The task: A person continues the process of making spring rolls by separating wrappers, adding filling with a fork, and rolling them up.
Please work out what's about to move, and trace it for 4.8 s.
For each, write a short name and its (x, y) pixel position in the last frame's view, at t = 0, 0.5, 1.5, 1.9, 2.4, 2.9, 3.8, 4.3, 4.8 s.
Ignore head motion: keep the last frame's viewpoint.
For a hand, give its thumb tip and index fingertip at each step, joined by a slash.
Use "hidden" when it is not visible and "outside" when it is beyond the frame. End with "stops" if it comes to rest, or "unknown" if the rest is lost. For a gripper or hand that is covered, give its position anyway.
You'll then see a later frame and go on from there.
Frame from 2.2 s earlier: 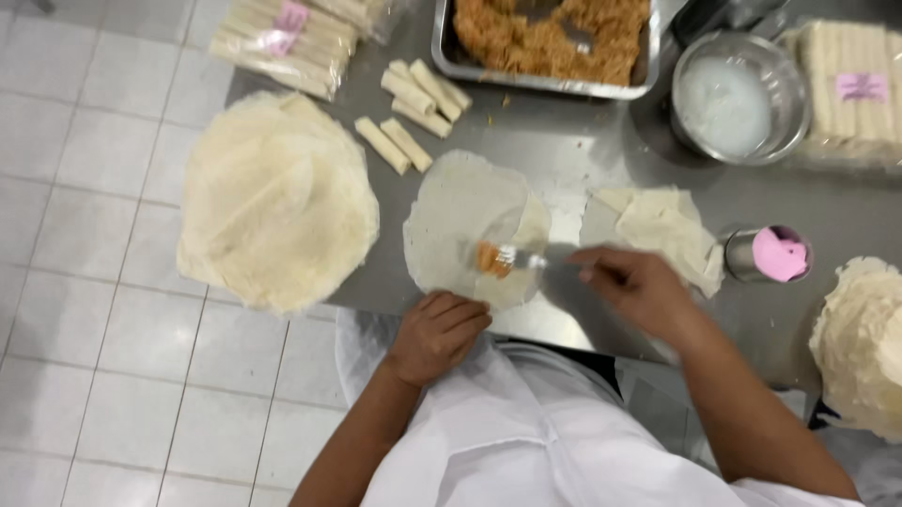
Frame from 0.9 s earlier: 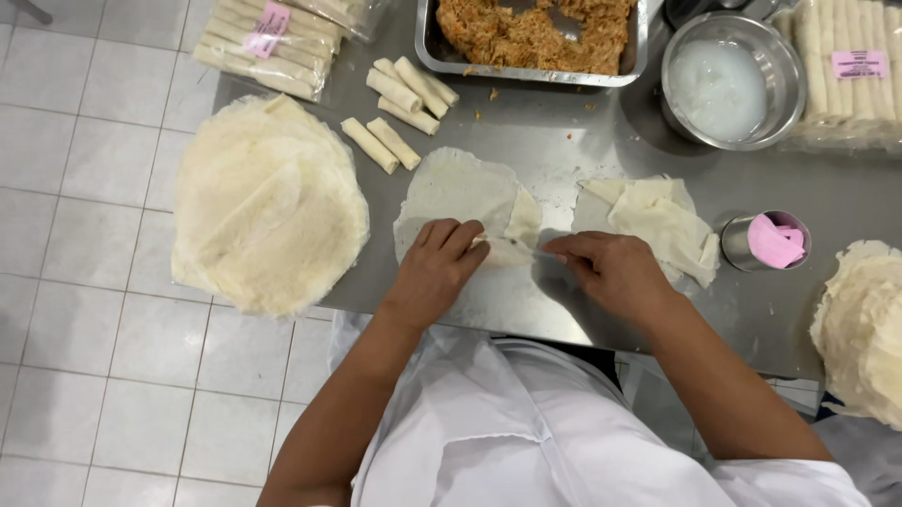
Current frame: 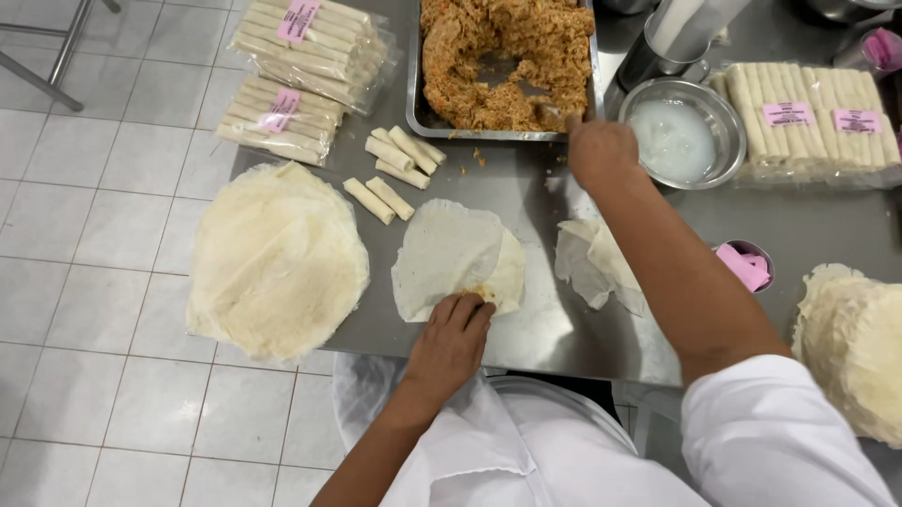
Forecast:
metal fork: (567, 118) (584, 150) (592, 172) stops
thin spring roll wrapper: (458, 261) (459, 261) (458, 264) (458, 264) (456, 255) (459, 242) (462, 242) (468, 237) (477, 283)
left hand: (484, 322)/(492, 308) (485, 320)/(491, 309) (420, 158)/(388, 86) (395, 191)/(405, 165) (466, 334)/(480, 297) (461, 276)/(467, 274) (455, 300)/(465, 280) (472, 277)/(489, 255) (498, 343)/(493, 311)
right hand: (583, 143)/(581, 143) (601, 169)/(606, 168) (637, 299)/(623, 271) (606, 292)/(593, 276) (487, 320)/(483, 301) (480, 279)/(483, 271) (503, 280)/(490, 291) (521, 224)/(511, 199) (634, 114)/(677, 132)

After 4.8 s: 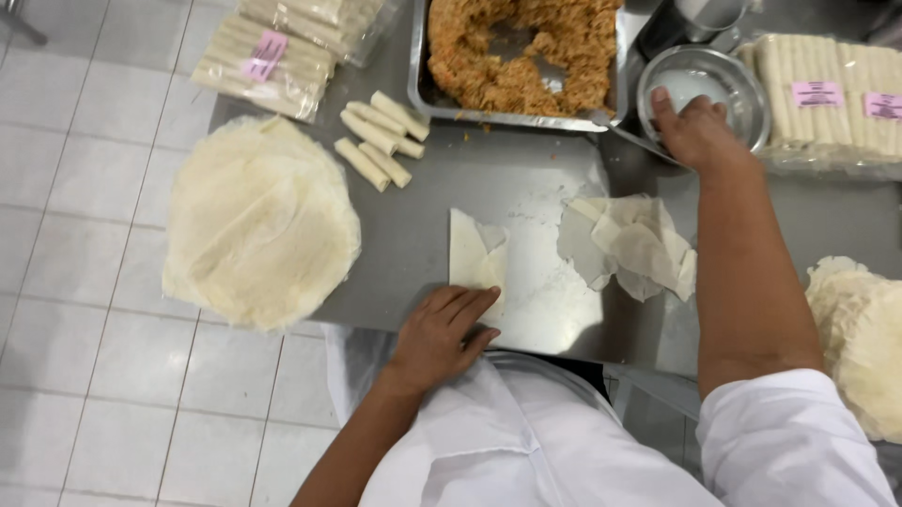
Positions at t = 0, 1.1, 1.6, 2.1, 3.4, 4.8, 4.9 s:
thin spring roll wrapper: (478, 261) (477, 266) (481, 263) (480, 255) (478, 231) (425, 183) (373, 136)
left hand: (497, 326)/(494, 293) (495, 334)/(500, 301) (474, 315)/(484, 299) (471, 277)/(473, 273) (464, 226)/(463, 225) (283, 219)/(228, 185) (275, 207)/(256, 196)
right hand: (660, 87)/(701, 111) (492, 257)/(471, 216) (491, 304)/(491, 297) (489, 280)/(491, 277) (492, 230)/(489, 221) (436, 198)/(436, 175) (383, 158)/(385, 139)

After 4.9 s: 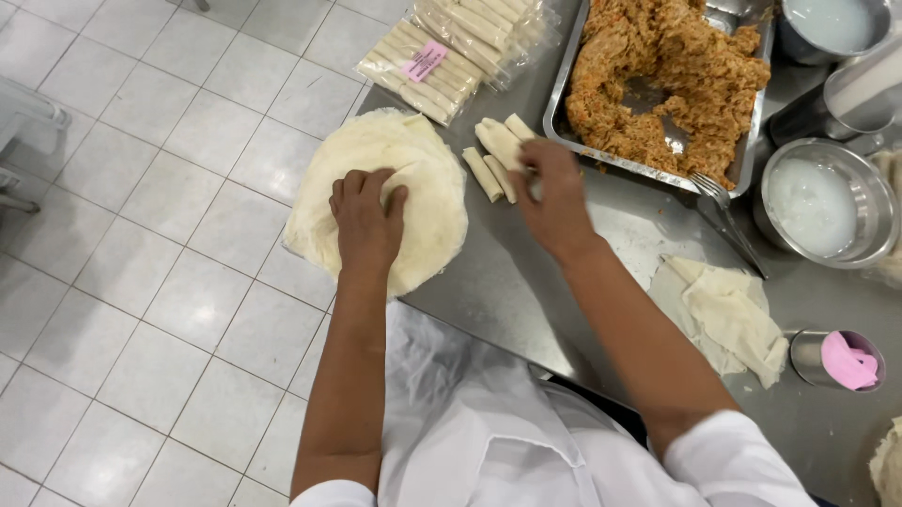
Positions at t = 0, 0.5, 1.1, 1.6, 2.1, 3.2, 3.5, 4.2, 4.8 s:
thin spring roll wrapper: (383, 200) (577, 300) (584, 285) (585, 274) (599, 315) (555, 336) (550, 315) (563, 297) (658, 263)
thin spring roll wrapper: hidden hidden hidden hidden hidden hidden hidden (526, 283) (427, 227)
left hand: (404, 189)/(390, 175) (590, 311)/(576, 283) (499, 286)/(511, 280) (506, 296)/(511, 281) (556, 303)/(554, 273) (567, 292)/(555, 268) (565, 286)/(545, 253) (514, 273)/(530, 236) (379, 178)/(378, 174)
right hand: (514, 169)/(522, 153) (558, 311)/(557, 268) (568, 329)/(576, 310) (545, 313)/(550, 315) (570, 318)/(572, 307) (569, 294)/(566, 284) (568, 306)/(577, 280) (577, 272)/(576, 265) (686, 243)/(686, 237)

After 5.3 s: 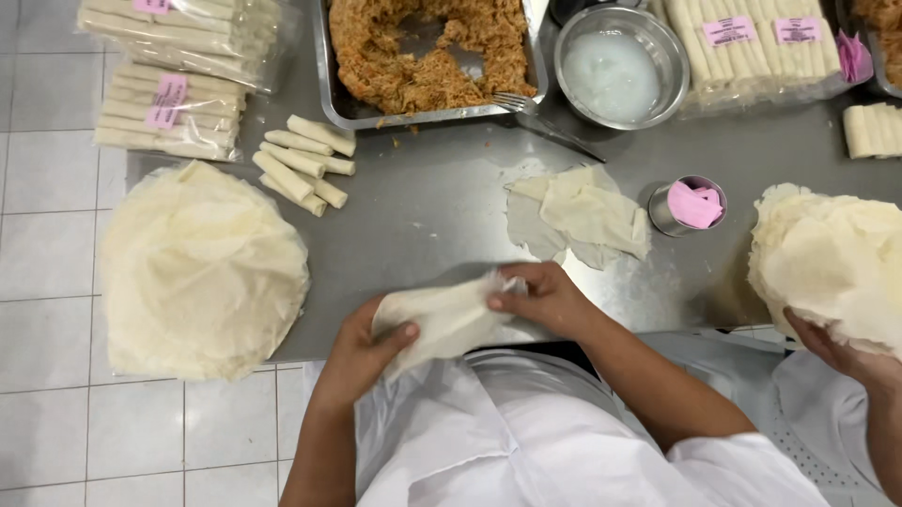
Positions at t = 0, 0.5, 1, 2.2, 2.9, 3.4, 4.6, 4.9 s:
metal fork: (547, 124) (547, 124) (547, 104) (557, 97) (452, 280) (458, 256) (446, 267) (471, 169)
thin spring roll wrapper: (444, 317) (412, 254) stops
portion of orange filling: hidden hidden hidden (506, 99) (415, 294) stops
left hand: (425, 327)/(416, 296) (409, 281)/(411, 257) (438, 324)/(441, 300) (425, 321)/(419, 293) (413, 300)/(389, 265) (427, 301)/(364, 252) (424, 298)/(378, 236) (402, 299)/(368, 256)
right hand: (482, 307)/(483, 291) (540, 173)/(537, 155) (585, 116)/(561, 97) (563, 96)/(554, 98) (477, 278)/(469, 276) (472, 255)/(462, 256) (457, 266)/(449, 274) (493, 186)/(483, 192)

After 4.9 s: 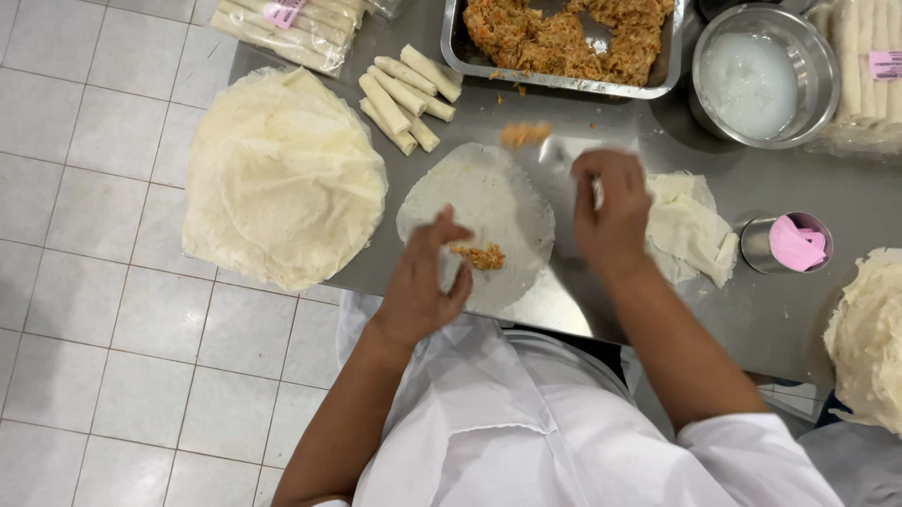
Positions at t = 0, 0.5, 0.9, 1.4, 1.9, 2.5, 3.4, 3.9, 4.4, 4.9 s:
metal fork: (571, 146) (639, 77) stops
thin spring roll wrapper: (476, 223) (478, 202) (473, 195) (472, 202) (469, 196) (488, 190) (489, 246) (497, 244) (494, 231) (499, 237)
portion of orange filling: (482, 258) (484, 236) hidden hidden hidden hidden hidden hidden hidden hidden
left hand: (467, 261)/(451, 208) (478, 213)/(480, 219) (472, 239)/(479, 234) (531, 272)/(513, 228) (472, 260)/(458, 221) (475, 238)/(509, 219) (513, 304)/(516, 276) (494, 298)/(498, 245) (484, 260)/(491, 257) (482, 256)/(487, 232)
right hand: (585, 169)/(575, 173) (541, 140)/(530, 112) (500, 241)/(488, 208) (544, 229)/(542, 221) (516, 235)/(486, 241) (700, 113)/(691, 93) (474, 242)/(451, 201) (508, 308)/(510, 272) (510, 254)/(507, 245) (510, 259)/(509, 223)

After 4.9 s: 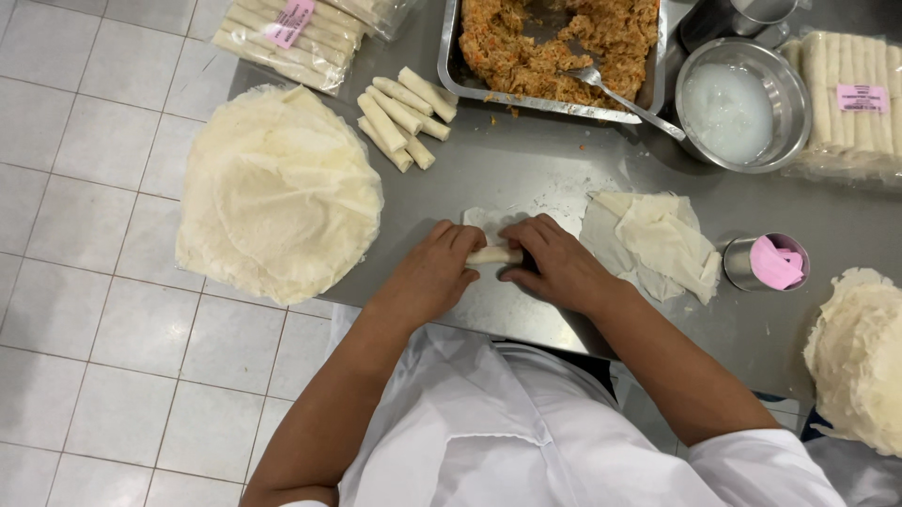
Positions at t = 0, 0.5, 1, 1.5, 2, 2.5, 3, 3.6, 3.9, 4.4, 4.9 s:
thin spring roll wrapper: (492, 251) (491, 238) (487, 223) (489, 212) (474, 243) (457, 125) (401, 92) stops
thin spring roll wrapper: (282, 193) (282, 193) (282, 193) (282, 193) (282, 193) (277, 193) (413, 231) (512, 178) (483, 227) (465, 231) (466, 234)
left hand: (476, 269)/(481, 246) (472, 237)/(476, 236) (469, 229)/(472, 210) (476, 222)/(476, 207) (417, 262)/(410, 211) (245, 188)/(232, 184) (436, 260)/(441, 213) (491, 241)/(513, 231) (465, 291)/(488, 286) (479, 289)/(483, 288) (477, 291)/(478, 292)
right hand: (503, 273)/(502, 238) (509, 236)/(505, 235) (509, 230)/(507, 217) (496, 223)/(491, 202) (457, 325)/(444, 252) (468, 147)/(466, 118) (450, 273)/(441, 165) (578, 217)/(572, 214) (711, 132)/(713, 111) (432, 108)/(416, 80) (410, 119)/(421, 118)

